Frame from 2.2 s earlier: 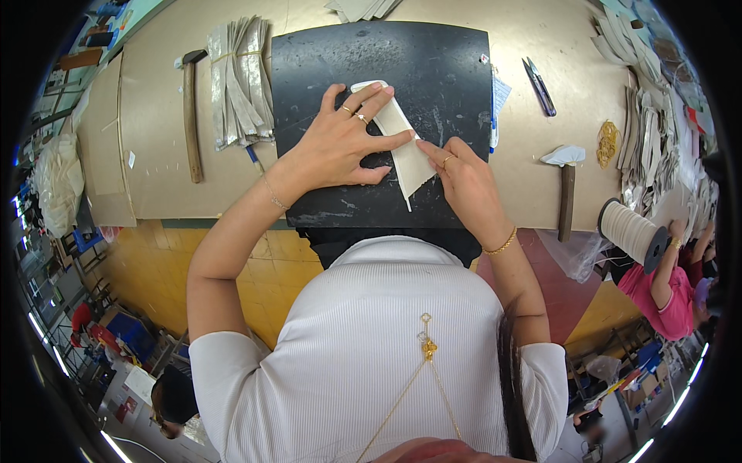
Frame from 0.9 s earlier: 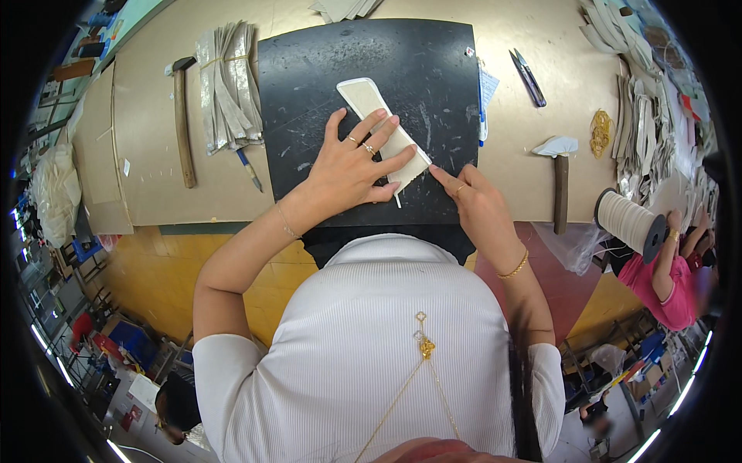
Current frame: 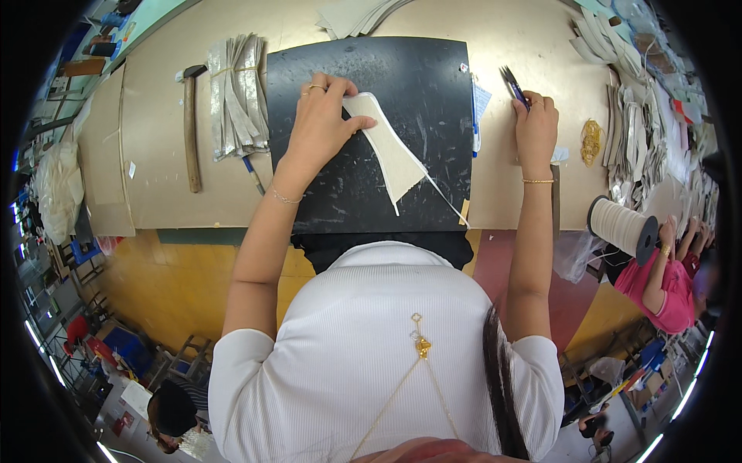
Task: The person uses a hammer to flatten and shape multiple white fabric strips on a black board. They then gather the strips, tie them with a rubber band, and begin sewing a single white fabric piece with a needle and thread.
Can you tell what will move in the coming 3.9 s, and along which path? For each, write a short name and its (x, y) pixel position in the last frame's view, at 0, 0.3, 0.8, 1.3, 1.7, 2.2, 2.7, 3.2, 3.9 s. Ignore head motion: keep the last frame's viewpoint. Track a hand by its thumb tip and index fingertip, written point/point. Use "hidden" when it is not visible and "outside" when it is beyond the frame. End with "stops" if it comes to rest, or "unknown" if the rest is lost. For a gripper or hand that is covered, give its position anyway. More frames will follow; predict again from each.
cream fabric piece: (386, 147) (374, 124) (333, 98) (329, 107) (326, 112) (312, 118) (227, 97) stops
dark blue thread snips: (516, 90) (516, 94) (455, 145) (426, 146) (411, 129) (418, 126) (451, 128) (641, 94) (438, 37)
thin white tape: (446, 199) (445, 173) (423, 154) (412, 129) (406, 121) (457, 180) (442, 161) (563, 119) (420, 39)
left hand: (366, 119)/(349, 91) (336, 91)/(330, 78) (287, 71)/(286, 56) (288, 82)/(285, 64) (294, 98)/(291, 76) (280, 108)/(273, 92) (303, 39)/(281, 15) (355, 14)/(343, 3) (357, 14)/(358, 13)
right hand: (516, 101)/(527, 94) (522, 104)/(524, 102) (445, 122)/(443, 108) (419, 153)/(423, 121) (406, 134)/(411, 118) (412, 130)/(414, 118) (424, 127)/(433, 105) (599, 85)/(622, 56) (413, 45)/(420, 33)

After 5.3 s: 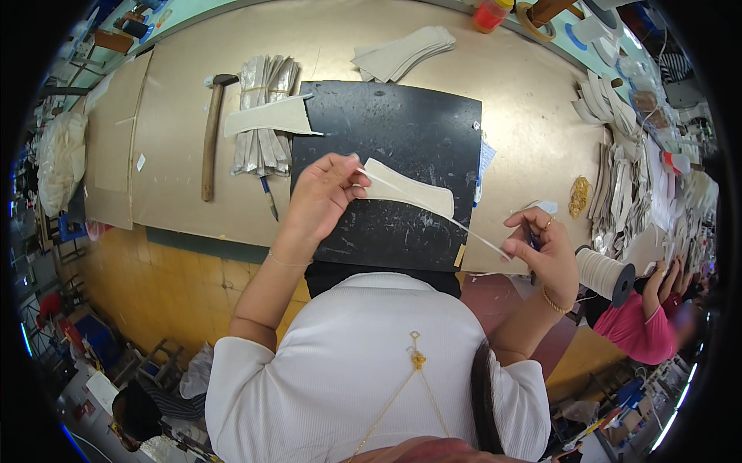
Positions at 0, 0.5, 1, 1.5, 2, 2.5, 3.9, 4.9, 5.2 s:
cream fabric piece: (406, 190) (406, 190) (393, 185) (392, 187) (391, 187) (398, 184) (405, 188) stops
dark blue thread snips: (532, 236) (417, 212) (416, 170) (396, 155) (395, 153) (440, 182) (434, 178) (474, 195) (472, 192)
thin white tape: (435, 210) (386, 209) (430, 214) (372, 159) (371, 157) (395, 171) (397, 174) (427, 188) (428, 188)
left hand: (356, 163)/(358, 170) (383, 211)/(380, 205) (375, 203)/(380, 183) (372, 199)/(378, 178) (372, 197)/(376, 180) (373, 195)/(378, 164) (389, 212)/(406, 182) (403, 213)/(417, 187) (408, 223)/(421, 190)
right hand: (505, 237)/(508, 220) (388, 223)/(390, 207) (390, 175)/(394, 178) (380, 159)/(391, 167) (381, 159)/(392, 161) (418, 182)/(432, 195) (416, 181)/(433, 183) (454, 195)/(468, 204) (454, 193)/(468, 201)

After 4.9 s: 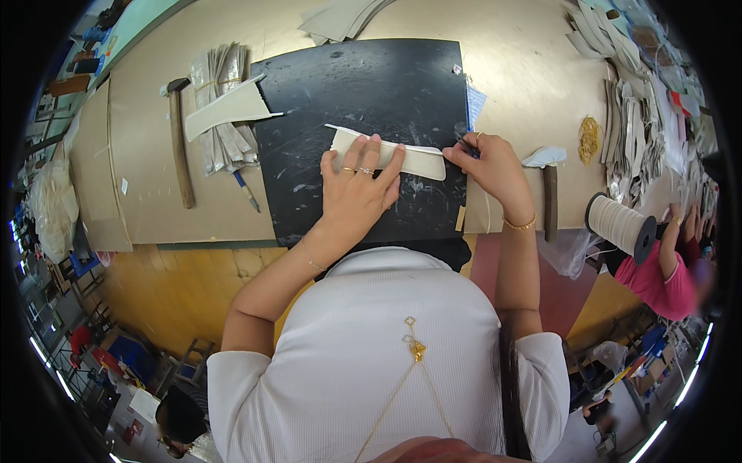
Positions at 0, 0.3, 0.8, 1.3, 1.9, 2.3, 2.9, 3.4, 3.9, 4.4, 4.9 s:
cream fabric piece: (387, 156) (385, 156) (384, 156) (374, 162) (371, 169) (370, 169) (370, 169) (371, 169) (371, 170) (380, 161) (386, 203)
dark blue thread snips: (468, 148) (465, 145) (464, 145) (453, 141) (448, 186) (438, 197) (438, 200) (441, 199) (438, 200) (438, 201) (454, 172)
thin white tape: (413, 148) (414, 147) (411, 146) (415, 143) (425, 153) (425, 154) (425, 153) (426, 154) (425, 154) (424, 152) (438, 163)
left hand: (392, 180)/(400, 149) (400, 189)/(406, 151) (429, 198)/(433, 153) (412, 192)/(413, 157) (408, 185)/(419, 161) (408, 185)/(420, 161) (409, 185)/(426, 155) (407, 185)/(424, 160) (407, 187)/(422, 162) (394, 157)/(404, 128) (397, 187)/(416, 172)
right hand: (444, 151)/(464, 158) (444, 149)/(463, 155) (442, 146)/(462, 152) (436, 143)/(449, 141) (445, 191)/(437, 165) (445, 194)/(432, 163) (444, 192)/(431, 164) (448, 191)/(436, 165) (446, 195)/(434, 167) (445, 192)/(433, 167) (444, 170)/(439, 149)

